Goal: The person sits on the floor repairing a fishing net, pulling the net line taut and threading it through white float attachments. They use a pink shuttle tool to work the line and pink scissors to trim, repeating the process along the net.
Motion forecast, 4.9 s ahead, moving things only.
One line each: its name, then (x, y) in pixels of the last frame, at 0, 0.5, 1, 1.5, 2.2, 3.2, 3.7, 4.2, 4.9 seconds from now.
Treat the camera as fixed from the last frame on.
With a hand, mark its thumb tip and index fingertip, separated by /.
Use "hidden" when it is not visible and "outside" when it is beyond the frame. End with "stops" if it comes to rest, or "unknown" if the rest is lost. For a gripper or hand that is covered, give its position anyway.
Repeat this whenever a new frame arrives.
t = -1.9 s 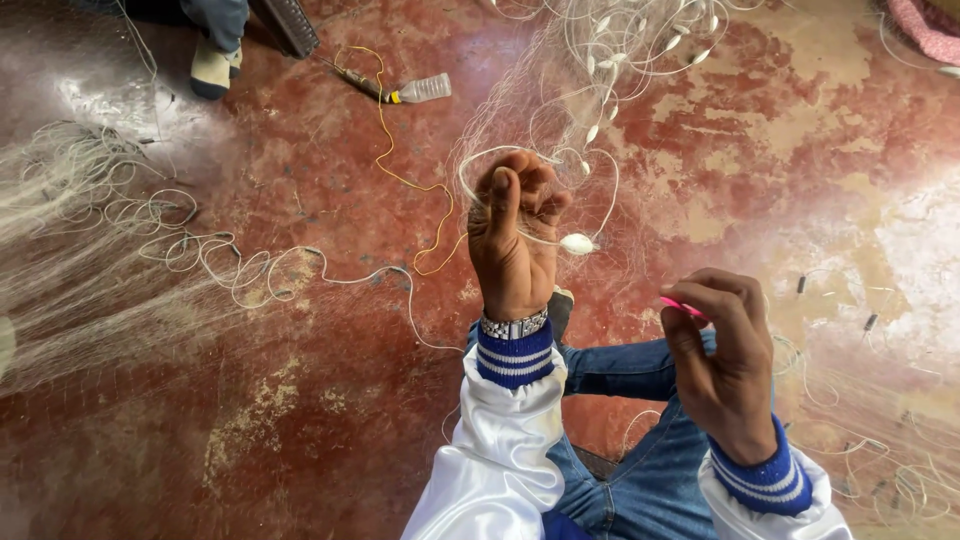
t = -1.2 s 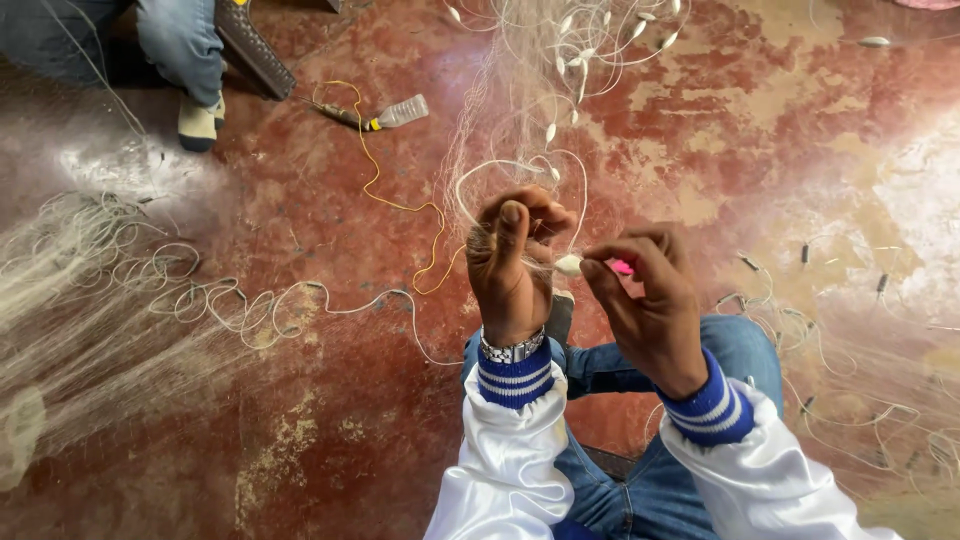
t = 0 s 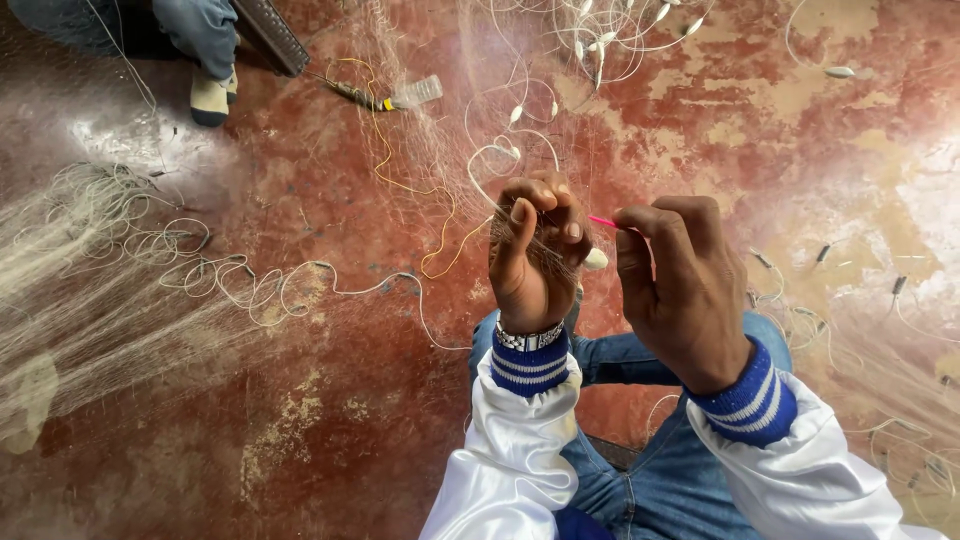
fishing net with white float line: (510, 165) (510, 158) (476, 148) (473, 144) (513, 144) (494, 144) (490, 143) (499, 145) (516, 144)
pink netting shuttle: (607, 224) (620, 220) (868, 362) (794, 377) (620, 178) (719, 277) (805, 364) (616, 177) (607, 188)
left hand: (522, 204)/(545, 202) (578, 216)/(582, 202) (590, 183)/(557, 185) (586, 178)/(558, 175) (557, 174)/(571, 182) (581, 173)/(549, 167) (583, 168)/(558, 172) (551, 167)/(561, 182) (578, 170)/(584, 183)
right hand: (626, 229)/(622, 215) (637, 237)/(629, 205) outside/(885, 361) (932, 517)/(892, 400) (628, 177)/(621, 153) unknown

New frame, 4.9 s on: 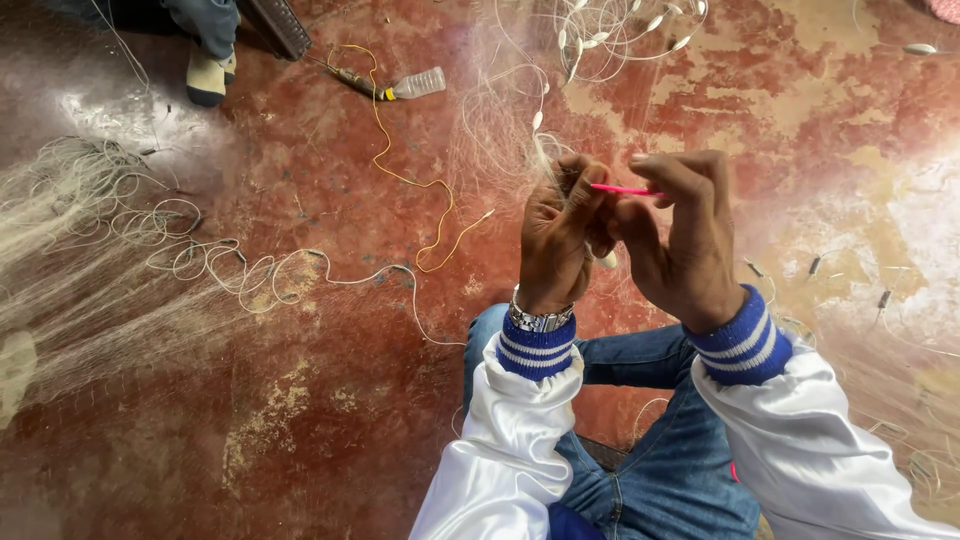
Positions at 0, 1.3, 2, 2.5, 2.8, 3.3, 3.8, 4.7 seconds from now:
fishing net with white float line: (533, 141) (565, 141) (558, 136) (610, 135) (621, 133) (612, 145) (618, 150) (572, 140)
pink netting shuttle: (627, 191) (783, 185) (677, 144) (533, 372) (530, 387) (668, 207) (735, 232) (874, 447)
left hand: (595, 171)/(600, 185) (590, 188)/(561, 183) (605, 193)/(579, 190) (606, 197)/(582, 193) (626, 198)/(592, 197) (629, 200)/(586, 199) (630, 201)/(616, 204) (626, 192)/(588, 189)
right hand: (624, 202)/(634, 159) (741, 209)/(711, 191) (668, 151)/(676, 118) (551, 392)/(518, 369) (548, 390)/(529, 373) (685, 216)/(685, 201) (729, 240)/(717, 205) (847, 460)/(786, 438)

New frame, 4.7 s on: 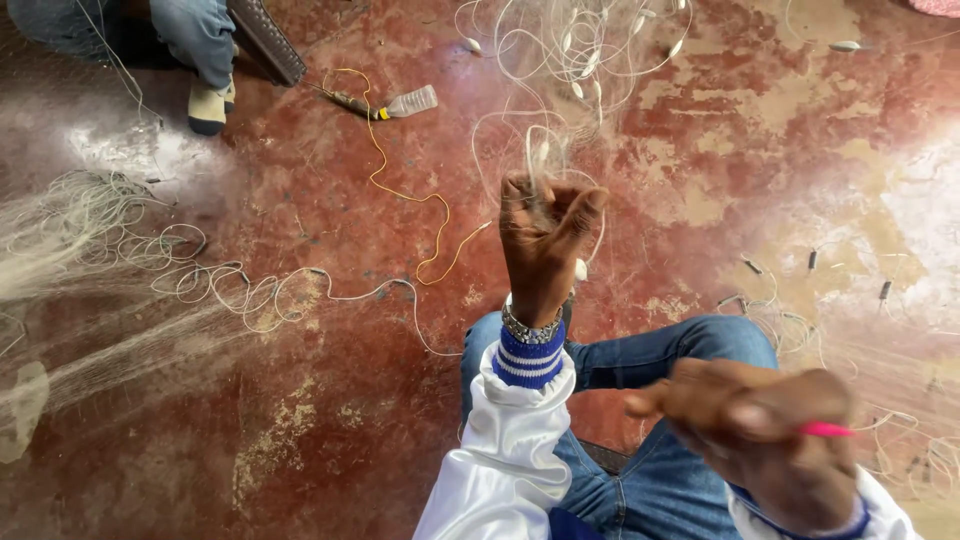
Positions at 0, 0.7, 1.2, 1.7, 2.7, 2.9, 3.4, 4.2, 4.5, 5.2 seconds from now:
fishing net with white float line: (543, 150) (536, 152) (531, 149) (509, 145) (523, 149) (510, 152) (522, 148) (505, 144) stops
pink netting shuttle: (822, 430) (621, 181) (601, 196) (608, 209) (621, 232) (609, 246) (609, 260) stops
pink-handled scissors: (721, 448) (721, 448) (721, 448) (721, 448) (721, 448) (721, 448) (687, 341) (640, 192) (650, 193) (649, 190)
left hand: (597, 197)/(562, 195) (553, 188)/(574, 207) (579, 192)/(582, 202) (571, 181)/(550, 199) (582, 208)/(592, 203) (561, 211)/(573, 209) (568, 221)/(576, 220) (570, 220)/(583, 220) stops
right hand: (799, 445)/(741, 426) (629, 187)/(627, 170) (599, 203)/(598, 174) outside/(891, 328) (724, 293)/(745, 269) (727, 394)/(771, 368) (755, 343)/(750, 322) (646, 186)/(641, 176) (653, 186)/(648, 174) (650, 187)/(650, 177)

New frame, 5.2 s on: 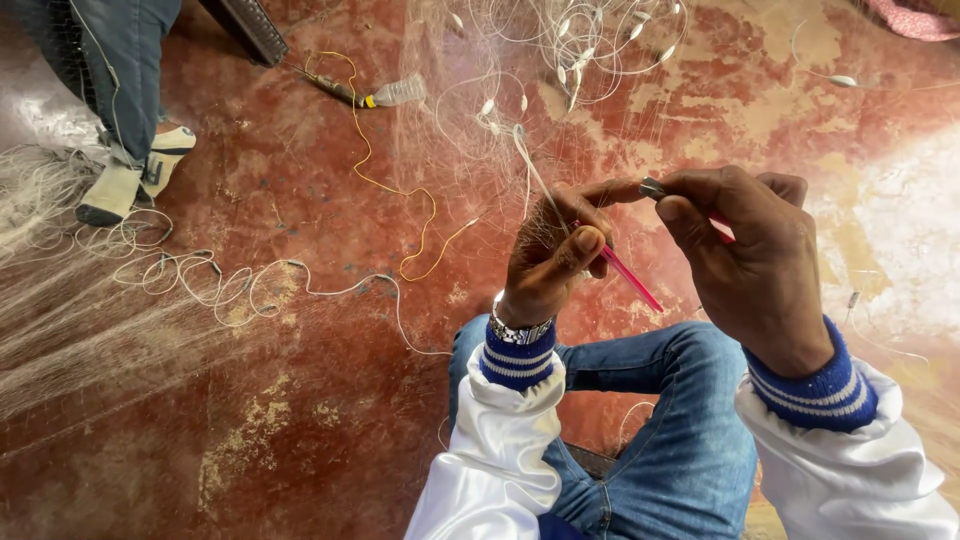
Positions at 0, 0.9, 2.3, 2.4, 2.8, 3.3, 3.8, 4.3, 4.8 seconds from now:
fishing net with white float line: (516, 147) (536, 148) (540, 133) (545, 133) (555, 145) (579, 214) (568, 318) (641, 435) (688, 451)
pink netting shuttle: (624, 273) (638, 271) (655, 270) (659, 269) (627, 251) (746, 330) (647, 402) (863, 530) outside
pink-handled scissors: (693, 213) (687, 219) (707, 221) (714, 222) (719, 268) (757, 418) (658, 481) outside outside
left hand: (595, 233)/(601, 235) (608, 244)/(617, 250) (631, 241)/(636, 246) (635, 243)/(639, 243) (616, 240)/(628, 231) (535, 238)/(532, 186) (505, 469)/(498, 414) (410, 530)/(402, 493) (522, 521)/(520, 482)
right hand: (668, 202)/(668, 191) (658, 203)/(662, 194) (672, 201)/(673, 194) (677, 200)/(673, 190) (649, 259)/(663, 237) (720, 346)/(722, 328) (660, 365)/(609, 367) (847, 500)/(833, 497) (842, 538)/(826, 531)

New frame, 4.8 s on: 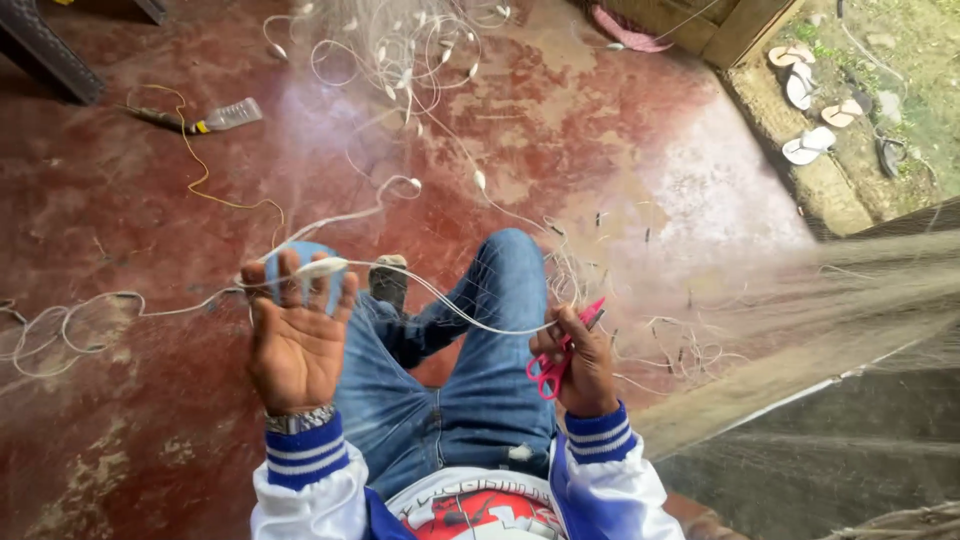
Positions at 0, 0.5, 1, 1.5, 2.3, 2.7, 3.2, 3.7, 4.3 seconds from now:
fishing net with white float line: (413, 240) (424, 260) (433, 245) (456, 253) (415, 268) (398, 269) (474, 256) (383, 274) (429, 299)
pink netting shuttle: (588, 315) (617, 333) (589, 333) (567, 326) (565, 317) (502, 335) (511, 357) (475, 385) (563, 354)
pink-handled scissors: (557, 361) (587, 370) (562, 378) (532, 380) (535, 371) (499, 389) (504, 409) (497, 442) (535, 412)
left hand: (262, 303)/(252, 265) (342, 308)/(303, 267) (394, 311)/(388, 311) (399, 316)/(391, 311) (192, 335)/(197, 320) (125, 362)/(129, 353) (465, 408)/(479, 378) (330, 345)/(366, 336) (338, 361)/(365, 366)
right hand: (567, 311)/(558, 310) (602, 321)/(592, 321) (581, 321)/(558, 315) (548, 325)/(536, 309) (544, 322)/(544, 313) (488, 341)/(498, 341) (495, 361)/(505, 361) (465, 388)/(447, 380) (557, 346)/(538, 344)

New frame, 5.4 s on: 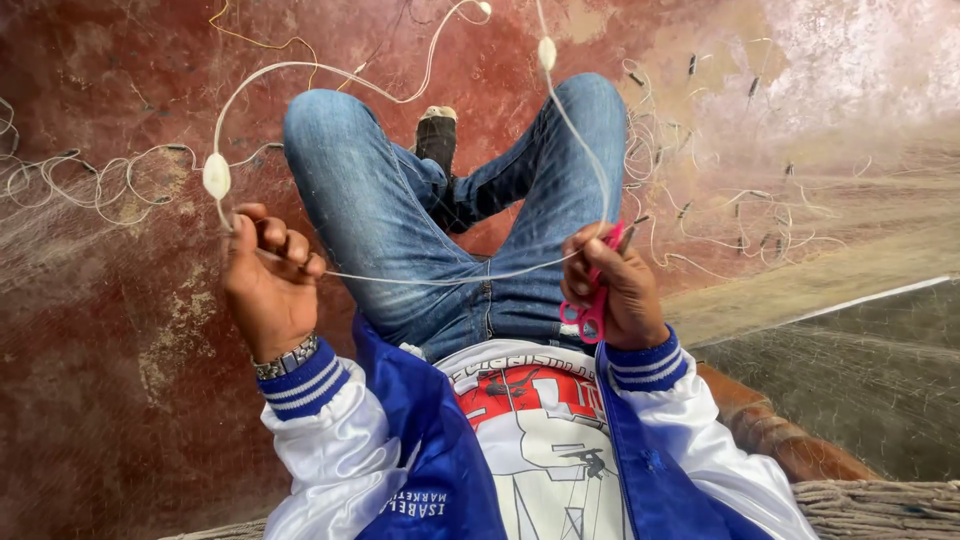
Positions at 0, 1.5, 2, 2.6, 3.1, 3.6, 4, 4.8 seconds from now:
fishing net with white float line: (435, 180) (504, 148) (517, 121) (532, 91) (532, 97) (526, 74) (494, 72) (501, 73)
pink netting shuttle: (609, 247) (612, 250) (614, 251) (611, 243) (604, 241) (606, 235) (594, 228) (570, 223)
pink-handled scissors: (591, 303) (588, 302) (591, 301) (588, 292) (581, 293) (583, 287) (589, 277) (616, 239)
left hand: (241, 221)/(260, 210) (445, 240)/(460, 241) (458, 234)/(468, 221) (491, 232)/(494, 188) (496, 219)/(500, 194) (517, 216)/(554, 203) (481, 193)/(508, 189) (471, 194)/(498, 191)
right hand: (594, 244)/(580, 239) (580, 255)/(577, 245) (582, 252)/(577, 245) (578, 246)/(573, 240) (583, 236)/(567, 236) (584, 233)/(570, 231) (589, 215)/(577, 202) (570, 236)/(572, 215)

